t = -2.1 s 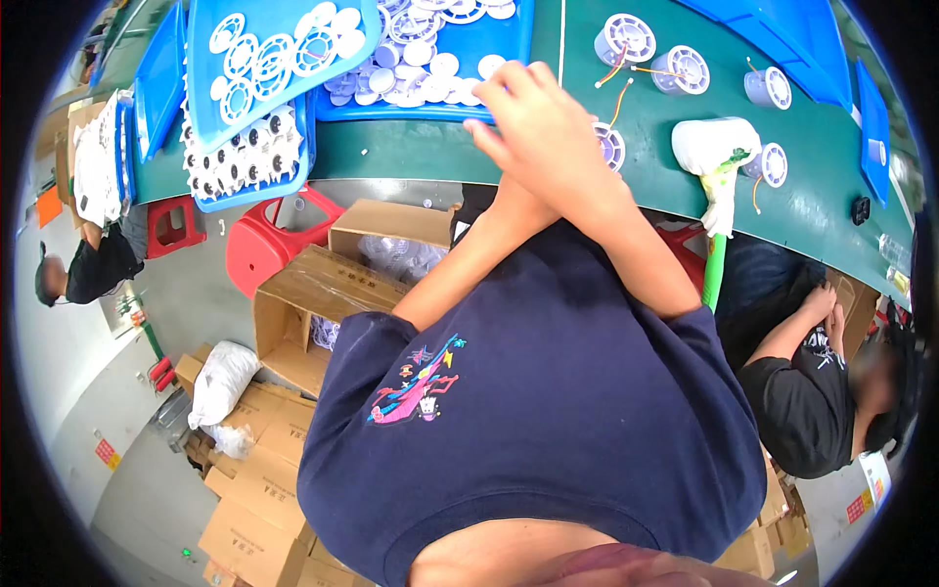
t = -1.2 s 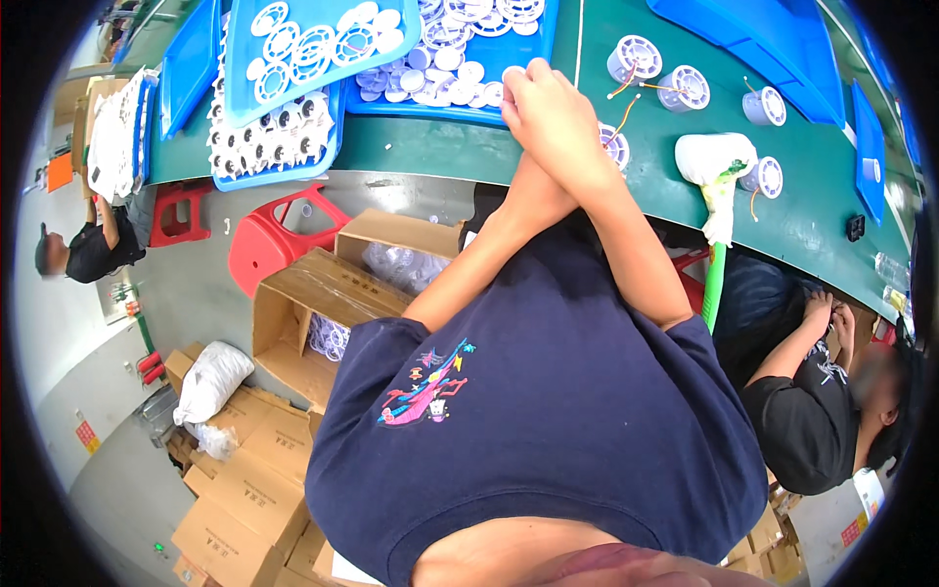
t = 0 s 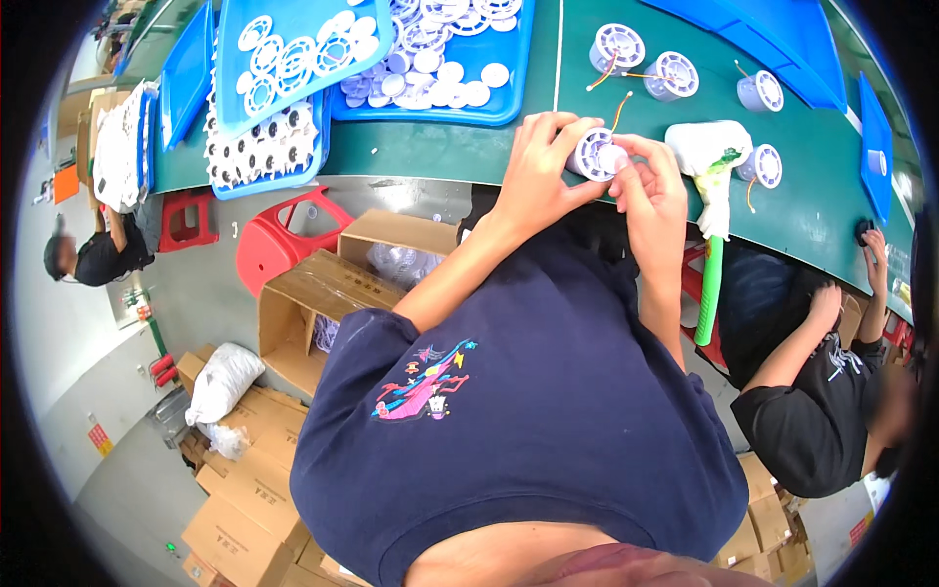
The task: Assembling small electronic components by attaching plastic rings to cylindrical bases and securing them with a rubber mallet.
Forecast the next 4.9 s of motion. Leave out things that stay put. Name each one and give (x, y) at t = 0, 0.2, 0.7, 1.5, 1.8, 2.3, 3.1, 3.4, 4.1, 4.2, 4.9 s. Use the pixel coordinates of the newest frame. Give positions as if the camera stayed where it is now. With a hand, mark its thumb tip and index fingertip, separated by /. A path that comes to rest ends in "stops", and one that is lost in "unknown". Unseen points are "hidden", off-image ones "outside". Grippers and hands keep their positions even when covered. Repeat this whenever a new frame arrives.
white cylindrical base with wire: (593, 154) (596, 156) (606, 155) (594, 149) (589, 154) (590, 149) (572, 145) stops
small white plastic disc: (612, 157) (611, 164) (629, 159) (596, 146) (589, 152) (592, 147) (572, 144) stops
white slotted plastic ring: hidden hidden hidden hidden hidden hidden (617, 148) (628, 159) (578, 143) stops
left hand: (602, 179)/(598, 124) (601, 181)/(600, 126) (609, 181)/(611, 123) (602, 177)/(596, 115) (605, 181)/(593, 121) (597, 180)/(584, 113) (587, 171)/(565, 109) (588, 168)/(563, 109) (591, 171)/(570, 111) stops
right hand: (617, 161)/(610, 147) (614, 175)/(618, 153) (624, 175)/(636, 151) (611, 140)/(615, 124) (498, 46)/(495, 26) (516, 11)/outside (604, 168)/(627, 132) (609, 176)/(643, 141) (561, 160)/(596, 119) (561, 160)/(595, 119) (697, 190)/(725, 182)

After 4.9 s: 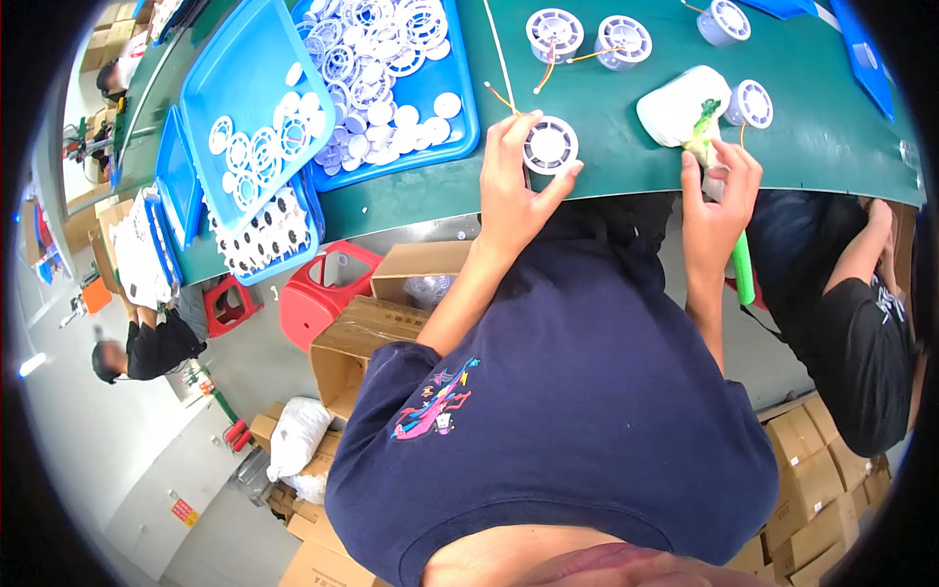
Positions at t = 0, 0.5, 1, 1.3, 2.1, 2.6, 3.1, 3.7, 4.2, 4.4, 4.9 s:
white-wrapped mallet with green handle: (701, 144) (702, 144) (694, 147) (659, 144) (644, 173) (624, 172) (676, 170) (628, 174) (701, 158) (651, 170) (698, 173)
left hand: (573, 166)/(536, 113) (571, 161)/(537, 113) (572, 159)/(537, 110) (576, 162)/(537, 111) (576, 168)/(522, 105) (570, 167)/(527, 113) (571, 169)/(524, 107) (580, 172)/(530, 108) (584, 184)/(530, 111) (581, 179)/(535, 108) (572, 169)/(527, 107)
right hand: (689, 154)/(715, 137) (690, 148)/(718, 122) (676, 156)/(690, 135) (625, 159)/(638, 140) (598, 195)/(603, 157) (590, 189)/(597, 158) (610, 179)/(621, 168) (596, 191)/(600, 158) (634, 180)/(643, 175) (618, 187)/(626, 182) (637, 191)/(642, 181)

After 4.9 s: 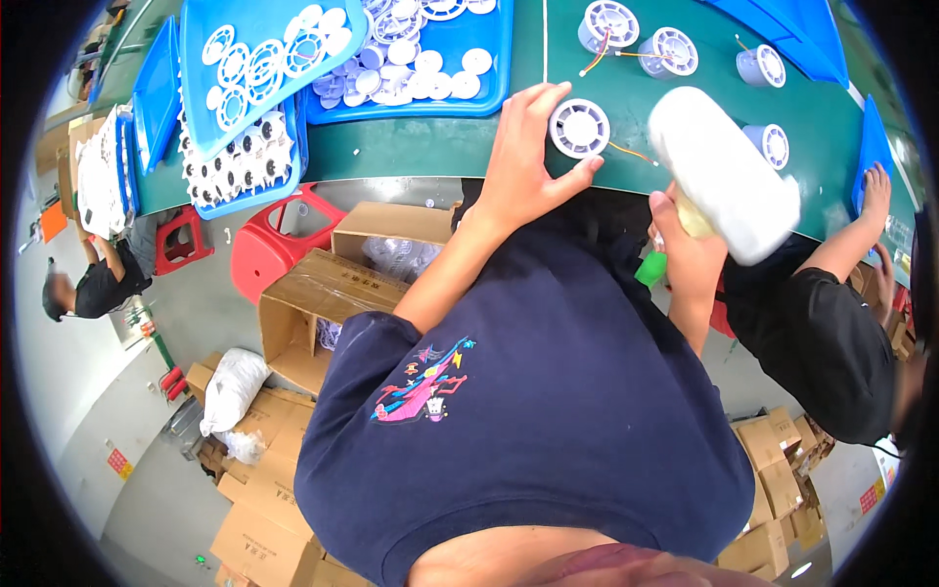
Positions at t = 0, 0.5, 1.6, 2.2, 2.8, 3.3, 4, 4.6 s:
white cylindrical base with wire: (578, 129) (583, 130) (577, 138) (591, 137) (758, 118) stops
white cylindrical base with wire: (607, 28) (607, 28) (607, 28) (607, 28) (607, 28) (607, 28) (607, 28) (569, 45)
white-wrapped mallet with green handle: (712, 191) (680, 184) (679, 131) (693, 179) (616, 193) (711, 153) (723, 160) (723, 160)
small white plastic disc: (580, 128) (583, 129) (578, 136) (592, 136) (762, 117) stops
white slotted plastic ring: (580, 128) (583, 129) (578, 136) (592, 136) (762, 117) stops
left hand: (588, 156)/(564, 82) (591, 163)/(568, 87) (574, 165)/(557, 72) (598, 165)/(576, 108) (560, 143)/(562, 108) (556, 126)/(546, 81) (553, 108)/(541, 67) (566, 118)/(534, 58)
right hand: (647, 192)/(654, 184) (619, 185)/(629, 180) (624, 162)/(633, 165) (659, 208)/(665, 205) (625, 229)/(632, 191) (715, 177)/(737, 163) (578, 67)/(582, 73) (594, 74)/(590, 85)

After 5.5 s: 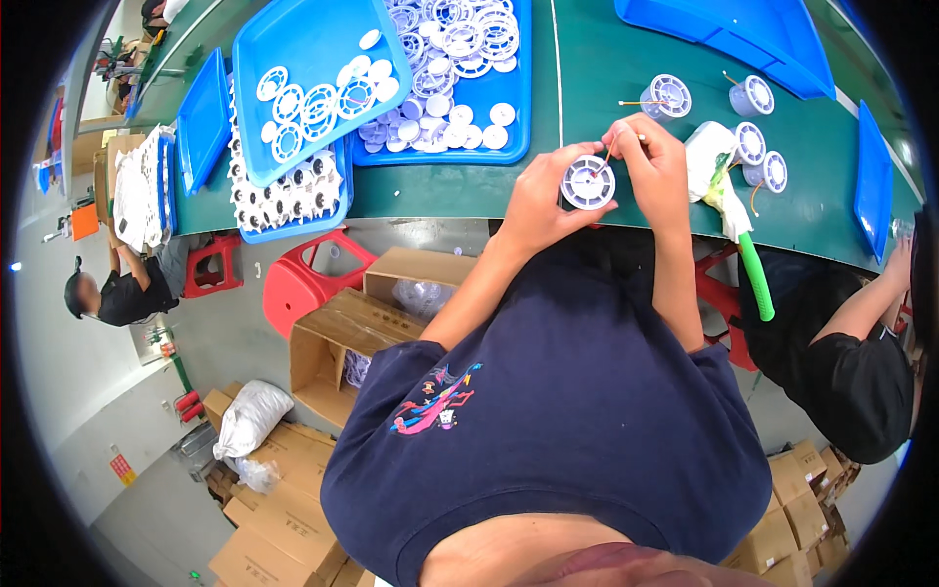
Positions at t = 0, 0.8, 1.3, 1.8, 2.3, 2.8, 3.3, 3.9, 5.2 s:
white cylindrical base with wire: (587, 182) (571, 177) (570, 167) (577, 170) (570, 170) (545, 181) (542, 170) (566, 157) (573, 160)
small white plastic disc: (502, 114) (490, 107) (541, 105) (541, 118) (541, 130) (556, 124) (572, 118) (606, 147) (577, 151)
left hand: (610, 207)/(587, 148) (593, 183)/(575, 143) (595, 186)/(558, 130) (597, 187)/(568, 134) (596, 189)/(560, 141) (573, 191)/(529, 145) (574, 182)/(526, 137) (584, 171)/(555, 125) (584, 170)/(565, 126)
right hand: (614, 129)/(609, 143) (502, 110)/(492, 89) (547, 110)/(543, 99) (581, 132)/(576, 121) (588, 150)/(578, 127) (546, 163)/(533, 136) (562, 125)/(573, 115) (616, 141)/(603, 138) (576, 167)/(584, 153)

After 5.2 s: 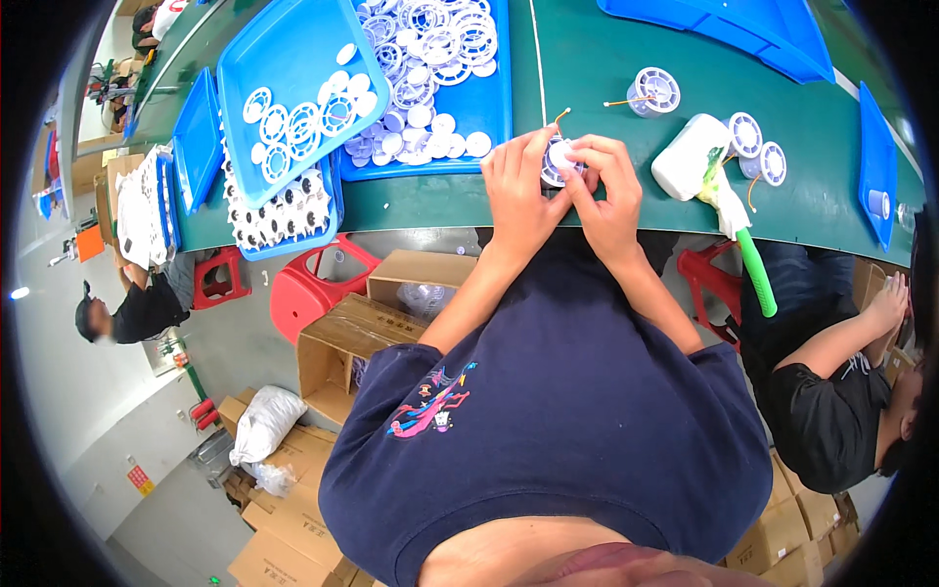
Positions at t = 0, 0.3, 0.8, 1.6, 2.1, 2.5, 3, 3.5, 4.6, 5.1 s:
white-wrapped mallet with green handle: (713, 183) (713, 183) (713, 183) (713, 183) (713, 183) (713, 183) (713, 183) (713, 183) (708, 183) (691, 196)
small white plastic disc: (562, 153) (559, 156) (555, 165) (566, 175) (554, 177) (554, 171) (554, 173) (560, 174) (560, 171) (567, 170)
white slotted plastic ring: hidden hidden hidden (494, 80) (596, 145) (582, 140) (598, 160) (560, 174) (561, 170) (570, 168)
left hand: (573, 171)/(549, 127) (573, 172)/(549, 127) (581, 183)/(549, 138) (587, 201)/(561, 136) (580, 199)/(551, 149) (578, 190)/(543, 139) (575, 201)/(532, 131) (583, 198)/(538, 131) (575, 196)/(551, 142) (585, 195)/(559, 139)
right hand: (563, 169)/(570, 154) (558, 171)/(567, 159) (504, 83)/(508, 74) (498, 72)/(509, 64) (609, 149)/(604, 162) (586, 159)/(607, 123) (587, 186)/(614, 136) (549, 203)/(574, 145) (696, 198)/(729, 162) (646, 215)/(656, 178)

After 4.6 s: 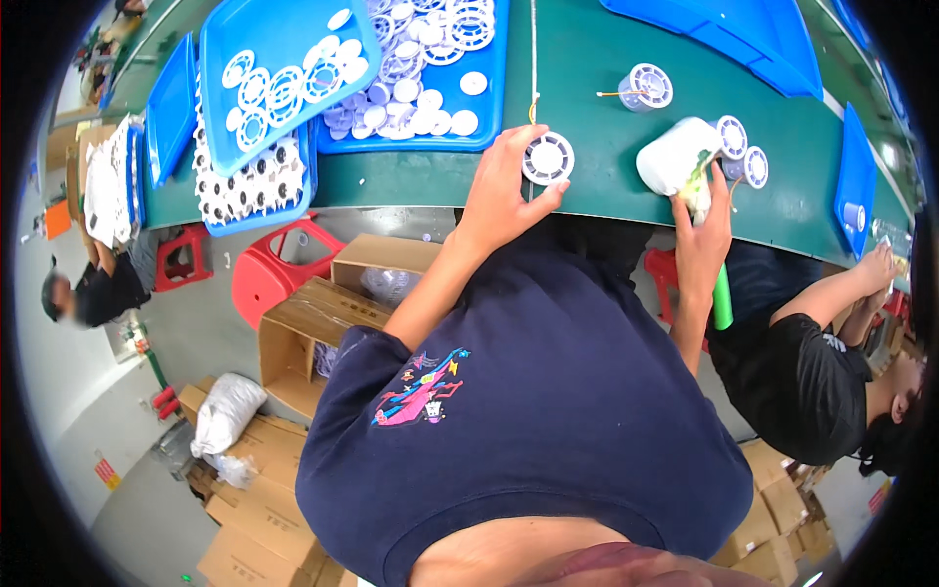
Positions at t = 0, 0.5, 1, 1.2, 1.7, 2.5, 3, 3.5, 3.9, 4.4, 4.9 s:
white cylindrical base with wire: (546, 158) (556, 157) (552, 156) (558, 155) (549, 148) (546, 157) (529, 168) (531, 169) (527, 170) (527, 170) (519, 166)
white-wrapped mallet with green handle: (691, 182) (681, 190) (646, 170) (654, 162) (662, 150) (705, 150) (734, 146) (697, 170) (628, 138) (623, 124) (619, 139)
small white plastic disc: (547, 157) (557, 156) (556, 154) (562, 153) (552, 146) (547, 156) (531, 165) (532, 168) (529, 169) (530, 169) (519, 163)
white slotted plastic ring: (547, 157) (557, 156) (556, 154) (562, 153) (552, 146) (547, 156) (531, 165) (532, 168) (529, 169) (530, 169) (519, 163)
left hand: (559, 184)/(541, 128) (570, 183)/(549, 126) (580, 183)/(526, 105) (579, 183)/(534, 108) (566, 176)/(531, 111) (571, 187)/(538, 115) (563, 189)/(509, 125) (551, 196)/(505, 129) (542, 196)/(505, 126) (541, 198)/(504, 120) (536, 198)/(495, 119)
right hand: (678, 196)/(713, 164) (633, 206)/(645, 171) (633, 190)/(634, 171) (649, 180)/(641, 174) (654, 159)/(646, 173) (696, 157)/(677, 176) (717, 161)/(681, 153) (654, 196)/(637, 153) (611, 148)/(599, 160) (612, 136)/(585, 177) (603, 160)/(610, 169)

